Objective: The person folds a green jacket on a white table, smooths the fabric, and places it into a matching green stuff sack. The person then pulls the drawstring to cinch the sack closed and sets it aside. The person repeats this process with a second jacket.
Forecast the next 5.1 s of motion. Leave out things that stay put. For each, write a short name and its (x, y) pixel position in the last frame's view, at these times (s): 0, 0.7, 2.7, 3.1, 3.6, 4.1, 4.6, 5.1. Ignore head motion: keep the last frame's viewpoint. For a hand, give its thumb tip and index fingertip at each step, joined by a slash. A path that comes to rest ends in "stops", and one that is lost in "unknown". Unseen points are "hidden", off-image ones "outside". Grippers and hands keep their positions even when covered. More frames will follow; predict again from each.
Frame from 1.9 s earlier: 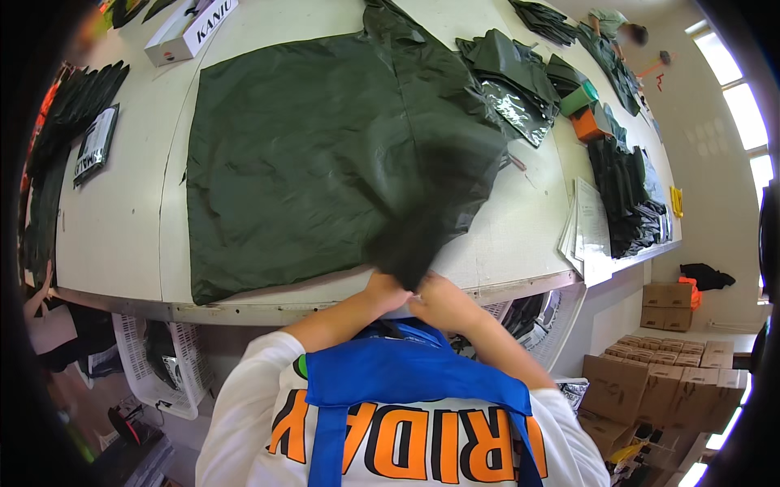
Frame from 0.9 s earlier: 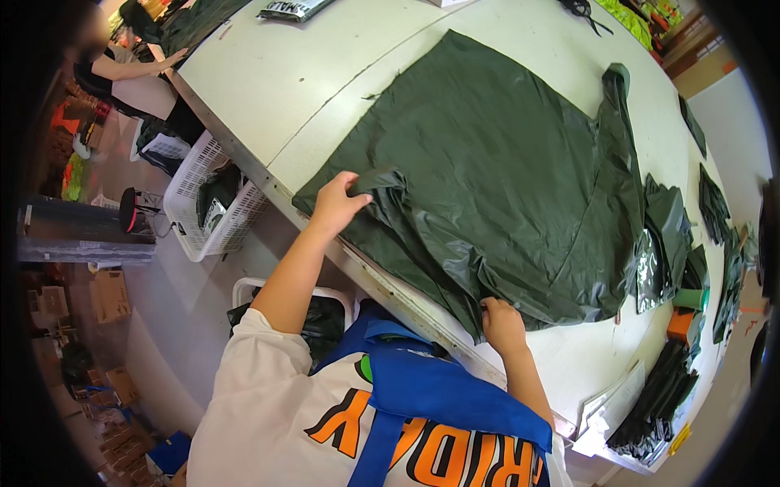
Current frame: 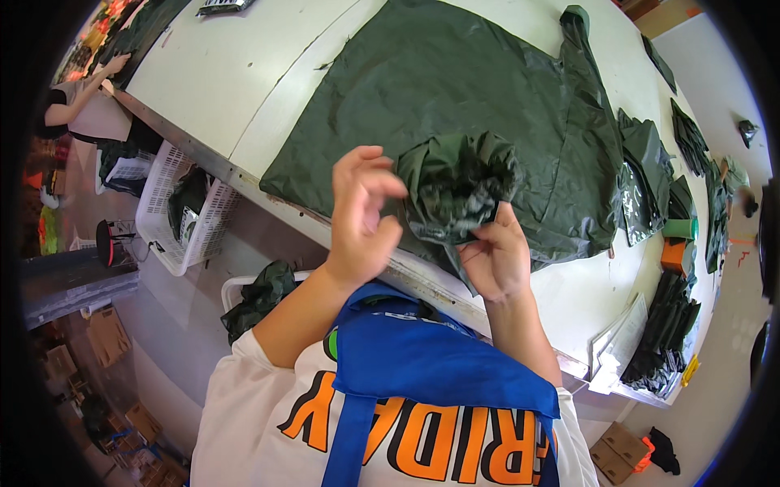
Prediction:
dark green rain jacket: (457, 128) (491, 141) (461, 158) (458, 165) (460, 171) (465, 162) (484, 167) (468, 195)
left hand: (398, 215)/(400, 192) (389, 184)/(389, 155) (325, 188)/(327, 160) (305, 208)/(289, 183) (286, 230)/(288, 214) (310, 168)/(315, 165) (295, 160)/(295, 159) (378, 193)/(381, 155)
right hand: (474, 228)/(476, 179) (444, 235)/(461, 208) (512, 301)/(510, 263) (508, 312)/(508, 281) (556, 294)/(565, 302) (555, 170)/(560, 169) (611, 255)/(609, 261) (558, 258)/(573, 238)

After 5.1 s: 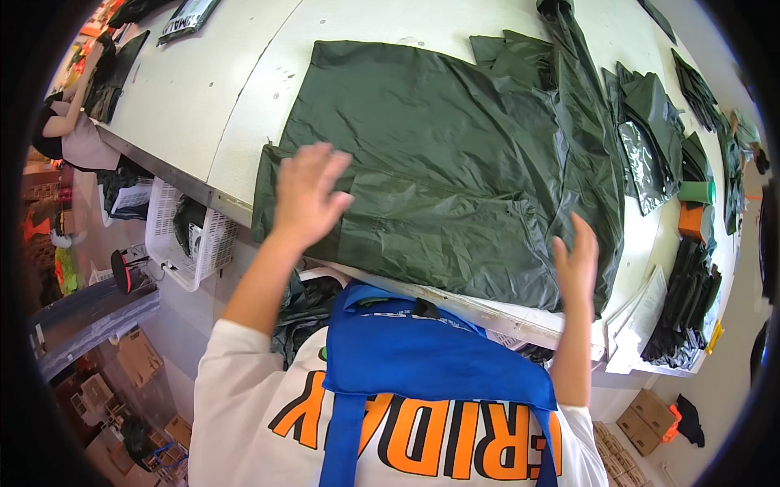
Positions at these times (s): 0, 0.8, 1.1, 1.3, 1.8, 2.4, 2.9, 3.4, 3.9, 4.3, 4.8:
dark green rain jacket: (445, 183) (470, 178) (489, 163) (482, 169) (474, 183) (472, 195) (440, 172) (434, 176) (467, 184) (491, 194) (476, 186)
small red thread snips: (621, 223) (621, 223) (621, 223) (621, 223) (621, 223) (621, 223) (621, 223) (621, 223) (621, 223) (625, 222) (528, 232)
left hand: (345, 196)/(341, 156) (553, 168)/(563, 144) (550, 180)/(567, 147) (545, 178)/(552, 154) (398, 108)/(398, 79) (545, 122)/(543, 110) (374, 119)/(363, 107) (426, 204)/(426, 167) (458, 223)/(456, 216) (482, 237)/(487, 211) (476, 239)/(491, 213)
right hand: (558, 241)/(574, 216) (593, 81)/(602, 89) (673, 118)/(662, 100) (521, 114)/(517, 100) (592, 253)/(599, 244) (528, 195)/(546, 165) (503, 178)/(528, 144) (454, 241)/(469, 155) (497, 242)/(505, 180) (624, 234)/(626, 230) (525, 247)/(533, 214)

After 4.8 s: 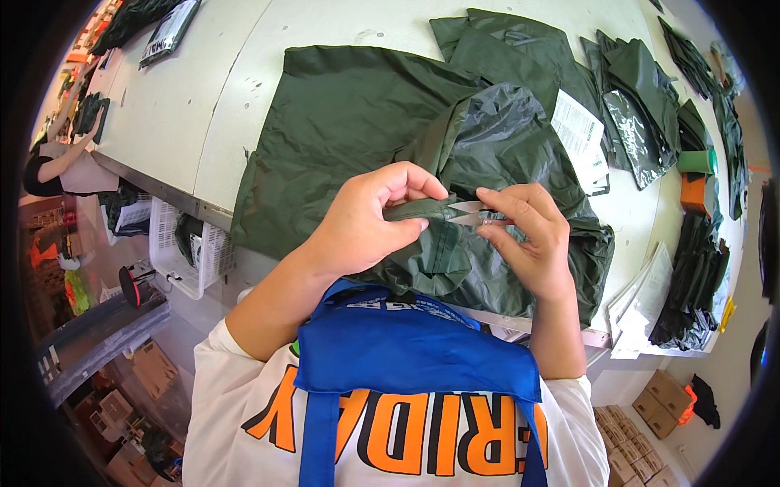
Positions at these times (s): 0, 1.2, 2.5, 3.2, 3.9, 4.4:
dark green rain jacket: (420, 170) (415, 179) (420, 181) (421, 178) (432, 178) (434, 197)
small red thread snips: (478, 213) (529, 229) (461, 240) (590, 189) (614, 206) (617, 224)
left hand: (422, 225)/(436, 196) (429, 237)/(444, 210) (431, 254)/(454, 222) (447, 250)/(446, 231) (425, 241)/(435, 190) (436, 195)/(435, 188)
right hand: (482, 230)/(484, 193) (517, 254)/(530, 214) (469, 252)/(480, 225) (581, 194)/(587, 183) (610, 204)/(612, 209) (461, 252)/(480, 234)

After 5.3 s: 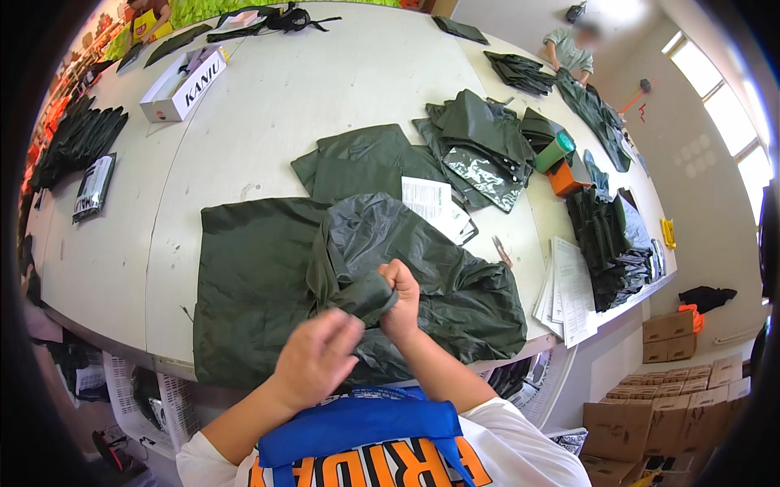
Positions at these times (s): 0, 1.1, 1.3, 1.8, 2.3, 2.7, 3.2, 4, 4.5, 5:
dark green rain jacket: (360, 286) (339, 290) (330, 288) (305, 286) (309, 277) (301, 273) (306, 279) (318, 333) (354, 333) (337, 328)
left hand: (345, 354)/(357, 328) (233, 274)/(229, 248) (208, 258)/(212, 237) (217, 253)/(223, 236) (241, 229)/(223, 216) (224, 201)/(222, 208) (228, 209)/(231, 199) (207, 348)/(205, 327) (250, 344)/(243, 315) (255, 337)/(250, 311)
right hand: (365, 284)/(385, 294) (335, 282)/(340, 261) (406, 246)/(417, 227) (382, 203)/(395, 206) (396, 197)/(402, 201) (396, 197)/(402, 202) (396, 204)/(397, 195) (410, 376)/(410, 376) (504, 287)/(497, 281) (341, 367)/(331, 339)

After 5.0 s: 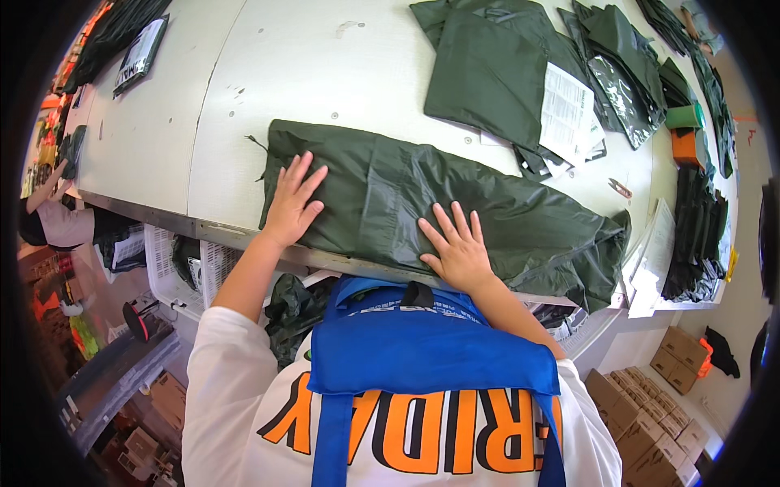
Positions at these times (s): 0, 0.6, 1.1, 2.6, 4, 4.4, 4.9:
dark green rain jacket: (433, 209) (460, 217) (503, 222) (509, 222) (562, 236) (557, 235) (563, 215)
folded dark green rain trousers: (711, 229) (711, 229) (711, 229) (717, 232) (461, 219) (462, 211) hidden
left hand: (324, 203)/(325, 171) (386, 227)/(385, 147) (465, 258)/(479, 215) (448, 257)/(463, 217) (442, 238)/(449, 200) (498, 268)/(520, 242) (582, 230)/(589, 206)
right hand: (424, 258)/(423, 221) (399, 174)/(393, 155) (525, 221)/(532, 202) (696, 242)/(711, 238) (523, 231)/(546, 212) (605, 251)/(598, 240) (583, 275)/(593, 236)

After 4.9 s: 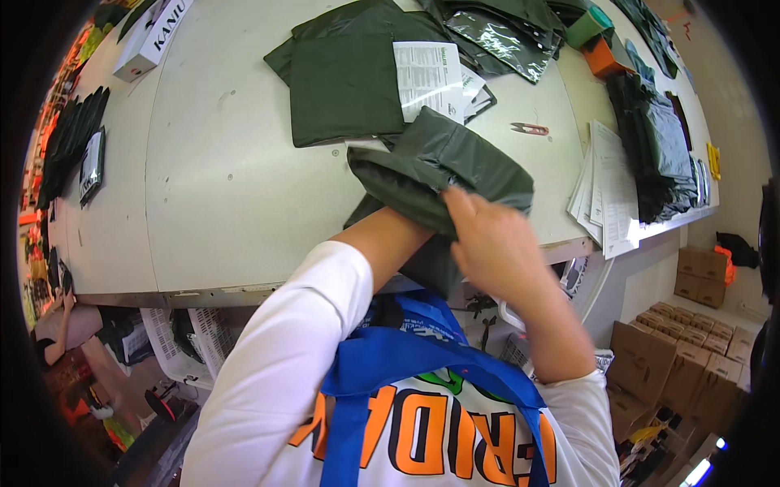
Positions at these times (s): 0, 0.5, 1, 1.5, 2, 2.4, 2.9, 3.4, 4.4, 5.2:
dark green rain jacket: (445, 183) (428, 203) (448, 221) (450, 216) (447, 222) (445, 217) (445, 218) (441, 217) (438, 224) (400, 219)
left hand: (490, 191)/(491, 163) (368, 260)/(355, 226) (388, 260)/(389, 231) (395, 279)/(419, 265) (406, 272)/(412, 262) (403, 280)/(416, 270) (414, 299)/(422, 293) (420, 303)/(426, 296) (391, 203)/(374, 194) (400, 246)/(401, 245)
right hand: (470, 235)/(464, 189) (423, 272)/(421, 240) (461, 290)/(454, 263) (456, 300)/(451, 271) (463, 223)/(457, 215) (482, 211)/(483, 199) (480, 201)/(486, 184) (444, 233)/(450, 226) (478, 214)/(500, 213) (396, 257)/(426, 189)

